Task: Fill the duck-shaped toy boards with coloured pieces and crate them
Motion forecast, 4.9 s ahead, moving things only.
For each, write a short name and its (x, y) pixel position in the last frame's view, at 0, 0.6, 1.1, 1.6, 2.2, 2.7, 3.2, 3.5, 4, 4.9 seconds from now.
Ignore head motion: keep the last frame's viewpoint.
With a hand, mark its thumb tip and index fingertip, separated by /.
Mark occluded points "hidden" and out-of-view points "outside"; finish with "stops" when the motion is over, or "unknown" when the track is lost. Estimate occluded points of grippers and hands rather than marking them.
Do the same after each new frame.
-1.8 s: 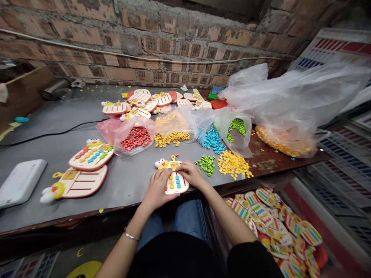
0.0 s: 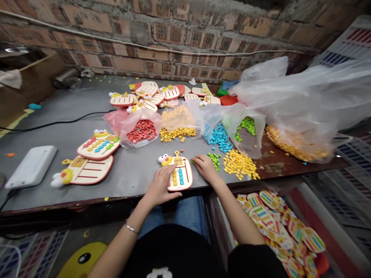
left hand: (180, 193)/(177, 165) (181, 189)/(183, 170) stops
right hand: (195, 162)/(191, 161) (193, 162)/(188, 161) (190, 166)/(182, 163) (201, 158)/(197, 158) (188, 164)/(185, 165) (182, 159)/(183, 160) (208, 154)/(206, 153) (204, 151)/(202, 152) (186, 162)/(185, 164) (215, 157)/(212, 157)

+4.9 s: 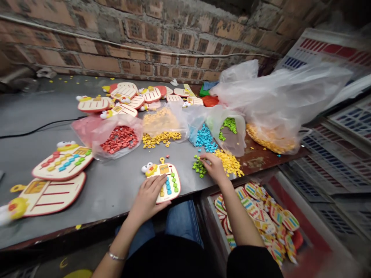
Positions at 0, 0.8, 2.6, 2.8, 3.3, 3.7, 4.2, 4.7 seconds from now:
duck-shaped toy board: (123, 110) (123, 110) (123, 110) (123, 110) (121, 111) (164, 145) (156, 180) (158, 181)
small red piece: (168, 157) (168, 157) (168, 157) (168, 157) hidden hidden hidden (161, 165)
left hand: (167, 199)/(168, 178) (168, 202)/(167, 179) (156, 194)/(159, 180) (147, 191)/(150, 178) (144, 189)/(144, 178) (146, 190)/(138, 174) (151, 192)/(142, 173) (155, 199)/(143, 171)
right hand: (200, 160)/(198, 160) (166, 167)/(166, 165) (248, 166)/(248, 163) (186, 131)/(184, 129) (124, 103)/(124, 101) (167, 151)/(169, 143) (171, 163)/(165, 161) (160, 165)/(159, 168)

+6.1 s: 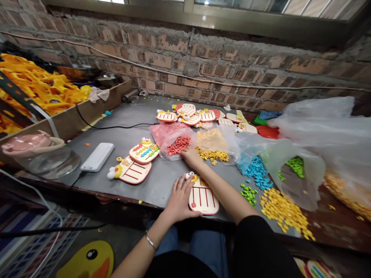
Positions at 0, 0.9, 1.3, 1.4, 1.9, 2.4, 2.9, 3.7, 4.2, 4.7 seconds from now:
left hand: (200, 216)/(197, 182) (200, 212)/(197, 179) (201, 215)/(197, 179) (201, 215)/(196, 179) (201, 213)/(197, 179) (199, 210)/(196, 180) (200, 207)/(198, 180) (199, 209)/(196, 181) (198, 212)/(197, 187) (197, 209)/(197, 191)
right hand: (182, 154)/(179, 154) (212, 185)/(210, 187) (198, 187)/(195, 179) (195, 188)/(192, 180) (193, 164)/(189, 161) (198, 156)/(194, 155) (211, 180)/(210, 183) (193, 185)/(192, 179) (187, 153)/(183, 150) (213, 179)/(211, 179)

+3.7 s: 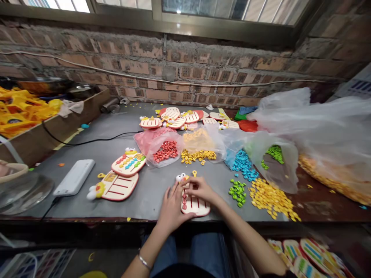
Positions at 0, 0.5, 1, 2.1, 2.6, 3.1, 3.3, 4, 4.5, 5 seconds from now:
left hand: (192, 214)/(185, 185) (191, 217)/(187, 191) (191, 214)/(188, 195) (191, 215)/(187, 188) (191, 214)/(186, 190) (191, 212)/(189, 187) (191, 212)/(189, 189) (191, 210)/(188, 187) (194, 212)/(194, 202) (196, 213)/(193, 203)
right hand: (182, 189)/(181, 184) (174, 157)/(170, 155) (202, 180)/(200, 180) (186, 180)/(186, 180) (185, 163)/(183, 165) (207, 177)/(205, 176) (203, 181)/(201, 182) (203, 182)/(201, 177) (205, 176)/(204, 176) (202, 182)/(201, 185)

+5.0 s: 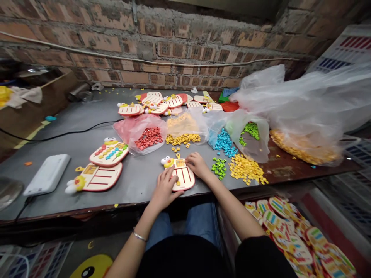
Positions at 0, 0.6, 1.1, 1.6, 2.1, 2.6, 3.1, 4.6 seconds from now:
left hand: (181, 190)/(178, 182) (181, 190)/(178, 171) (181, 189)/(180, 176) (181, 189)/(178, 172) stops
right hand: (187, 163)/(186, 165) (177, 168)/(174, 164) (182, 150)/(183, 150) (186, 162)/(185, 163) (186, 166)/(182, 163) (178, 154)/(175, 151) (185, 152)/(185, 153) (202, 155)/(200, 154)

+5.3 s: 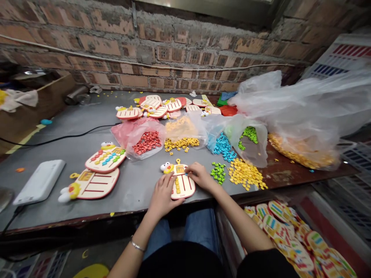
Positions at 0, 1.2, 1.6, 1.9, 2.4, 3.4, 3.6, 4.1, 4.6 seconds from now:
small blue piece: (185, 171) (185, 189) stops
left hand: (180, 197)/(178, 176) (180, 197)/(177, 176) (180, 196)/(178, 176) (183, 196)/(182, 178) (186, 195)/(182, 175) (185, 198)/(184, 183) (185, 197)/(184, 184) (184, 197)/(183, 178) (184, 197)/(184, 180)
right hand: (187, 172)/(182, 171) (212, 153)/(209, 153) (210, 162)/(206, 162) (192, 164)/(190, 165) (187, 170)/(186, 173) (199, 160)/(197, 160) (187, 167)/(186, 169) (189, 174)/(187, 176) (209, 166)/(207, 164)

